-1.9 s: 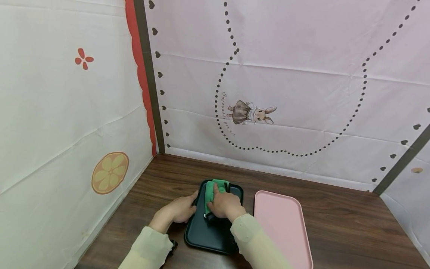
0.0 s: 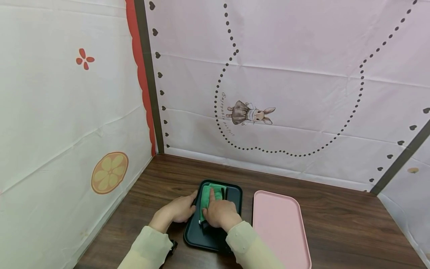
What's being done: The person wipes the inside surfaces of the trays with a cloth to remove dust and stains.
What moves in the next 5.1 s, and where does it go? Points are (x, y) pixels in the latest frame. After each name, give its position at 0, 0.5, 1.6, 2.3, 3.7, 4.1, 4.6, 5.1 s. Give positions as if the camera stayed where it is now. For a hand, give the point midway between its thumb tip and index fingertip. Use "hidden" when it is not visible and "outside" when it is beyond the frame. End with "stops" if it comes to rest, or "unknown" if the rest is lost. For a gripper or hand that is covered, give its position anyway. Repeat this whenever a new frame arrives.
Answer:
green cloth with black trim: (212, 203) (212, 206) (211, 210) (210, 212) (214, 213) (215, 214) (219, 215) (221, 215)
right hand: (199, 198) (198, 200) (196, 203) (195, 205) (199, 208) (200, 208) (203, 209) (206, 210)

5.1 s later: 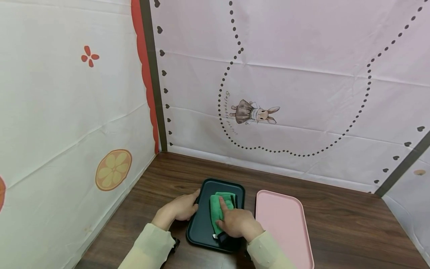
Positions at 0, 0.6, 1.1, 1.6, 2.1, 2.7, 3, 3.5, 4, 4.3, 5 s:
green cloth with black trim: (224, 214) (227, 215) (228, 215) (229, 215) (229, 217) (226, 219) (224, 219) (222, 220) (219, 219) (217, 218) (213, 217)
right hand: (209, 209) (212, 209) (213, 209) (214, 210) (214, 211) (211, 212) (208, 213) (206, 213) (203, 212) (201, 212) (197, 211)

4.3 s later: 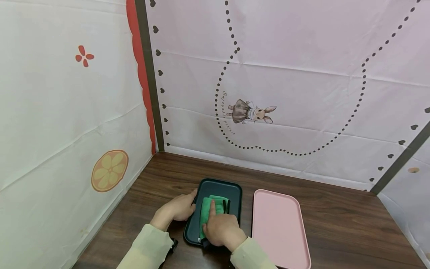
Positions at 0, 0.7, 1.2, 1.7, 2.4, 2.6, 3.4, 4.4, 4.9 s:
green cloth with black trim: (214, 218) (211, 217) (209, 216) (209, 216) (209, 211) (209, 209) (209, 203) (210, 199) (210, 199)
right hand: (198, 212) (195, 211) (193, 210) (192, 210) (193, 204) (194, 203) (195, 197) (196, 193) (197, 193)

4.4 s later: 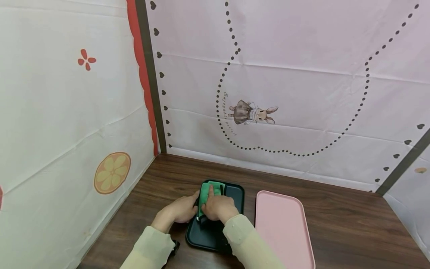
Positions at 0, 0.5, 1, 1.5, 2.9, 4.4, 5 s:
green cloth with black trim: (212, 200) (212, 200) (213, 200) (218, 200) (227, 201) (228, 202) (232, 199)
left hand: (191, 198) (191, 198) (191, 198) (191, 198) (191, 198) (190, 196) (196, 190)
right hand: (198, 194) (199, 195) (199, 195) (204, 194) (213, 195) (215, 194) (219, 191)

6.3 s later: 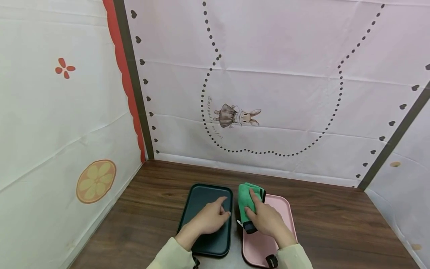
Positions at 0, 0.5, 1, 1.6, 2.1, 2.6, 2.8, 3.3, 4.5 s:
green cloth with black trim: (251, 207) (258, 209) (262, 211) (267, 214) stops
left hand: (220, 203) (231, 208) (235, 210) (238, 215) (234, 217) (234, 220) stops
right hand: (238, 197) (246, 200) (249, 201) (254, 204) (255, 206) (256, 208) (254, 209) (254, 209) (257, 207)

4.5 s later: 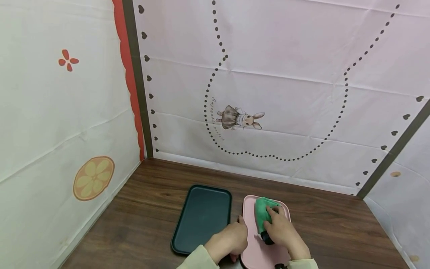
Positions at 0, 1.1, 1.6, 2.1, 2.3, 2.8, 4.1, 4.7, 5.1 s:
green cloth with black trim: (267, 219) (264, 216) (261, 214) (260, 213) (259, 214) (258, 214) (258, 222) (258, 226) (258, 228)
right hand: (257, 211) (252, 208) (249, 207) (247, 206) (246, 206) (242, 207) (241, 215) (241, 219) (240, 222)

